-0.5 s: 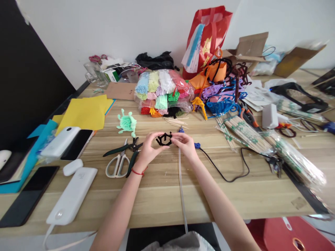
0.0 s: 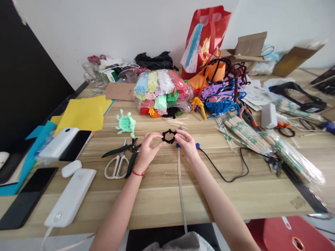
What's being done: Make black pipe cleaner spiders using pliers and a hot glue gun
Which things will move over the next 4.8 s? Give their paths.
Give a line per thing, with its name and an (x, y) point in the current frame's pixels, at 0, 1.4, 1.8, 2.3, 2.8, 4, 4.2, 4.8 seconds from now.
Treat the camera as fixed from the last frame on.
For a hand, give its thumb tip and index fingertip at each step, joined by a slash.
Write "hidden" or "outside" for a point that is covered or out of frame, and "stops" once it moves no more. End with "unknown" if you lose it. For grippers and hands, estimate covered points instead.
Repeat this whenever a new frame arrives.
left hand: (165, 143)/(162, 139) (161, 140)/(158, 137) (161, 140)/(158, 137) (160, 139)/(157, 136) (159, 138)/(159, 134) (163, 141)/(163, 140) stops
right hand: (176, 137)/(176, 132) (171, 142)/(172, 129) (171, 143)/(171, 131) (173, 140)/(171, 130) (172, 141)/(172, 131) (169, 143)/(168, 134) stops

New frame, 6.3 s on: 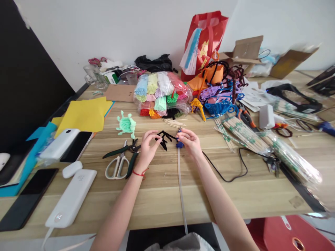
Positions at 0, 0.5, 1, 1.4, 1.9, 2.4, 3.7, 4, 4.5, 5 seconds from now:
right hand: (179, 137)/(181, 131) (179, 138)/(181, 134) (185, 131)/(183, 130) (191, 130)/(190, 129) (194, 130)/(196, 127) (197, 128)/(198, 127) (172, 142)/(168, 140) (173, 142)/(166, 139) (171, 143)/(166, 140) (172, 142)/(169, 138)

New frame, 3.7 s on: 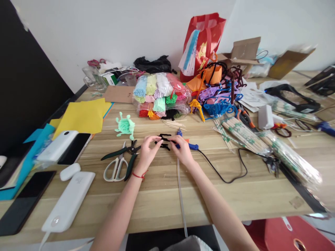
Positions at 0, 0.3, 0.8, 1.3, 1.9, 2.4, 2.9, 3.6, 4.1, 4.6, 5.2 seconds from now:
black pipe cleaner spider frame: (165, 141) (166, 142) (165, 141) (164, 141) (165, 141) (166, 141) (164, 137) (164, 135) (166, 133) (162, 136) (164, 137)
left hand: (161, 142)/(160, 139) (161, 142)/(159, 139) (160, 141)/(158, 139) (157, 140)/(159, 138) (152, 138)/(155, 137) (162, 142)/(160, 140) (159, 140)/(156, 137) (155, 137)/(157, 132) (160, 140)/(161, 134) (164, 142)/(161, 135) (166, 145)/(165, 136)
right hand: (171, 143)/(167, 141) (172, 143)/(165, 141) (170, 144)/(165, 141) (171, 143)/(168, 139) (172, 143)/(169, 140) (171, 143)/(168, 141) (179, 138)/(176, 143) (163, 150)/(166, 134) (169, 143)/(170, 133) (166, 146)/(169, 136) (166, 145)/(169, 143)

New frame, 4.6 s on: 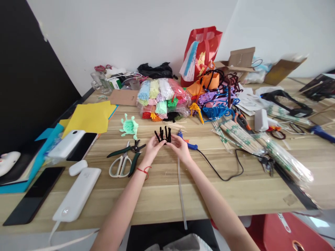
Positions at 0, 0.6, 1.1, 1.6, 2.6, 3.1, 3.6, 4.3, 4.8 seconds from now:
black pipe cleaner spider frame: (164, 136) (166, 137) (166, 140) (168, 141) (163, 146) stops
left hand: (165, 141)/(162, 135) (168, 144)/(166, 136) (165, 142)/(167, 136) (161, 139)/(166, 135) (156, 136)/(161, 135) (151, 135)/(153, 137) stops
right hand: (167, 145)/(170, 136) (168, 144)/(170, 142) (169, 143)/(167, 140) (171, 141)/(170, 139) (172, 141)/(172, 136) (177, 137)/(179, 138) (180, 133)/(182, 134) (167, 120)/(167, 120) (166, 117)/(169, 118)

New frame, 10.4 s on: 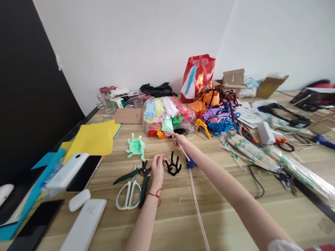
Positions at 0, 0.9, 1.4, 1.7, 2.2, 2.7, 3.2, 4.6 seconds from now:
long black pipe cleaner: hidden hidden hidden (177, 133) (186, 133) (174, 166) (187, 148) (180, 139)
left hand: (162, 155)/(165, 157) (163, 155)/(165, 157) (163, 155)/(165, 157) (163, 156)/(165, 157) (162, 155)/(164, 157) (164, 158)/(158, 146) (129, 153)/(152, 164) (175, 166)/(173, 161)

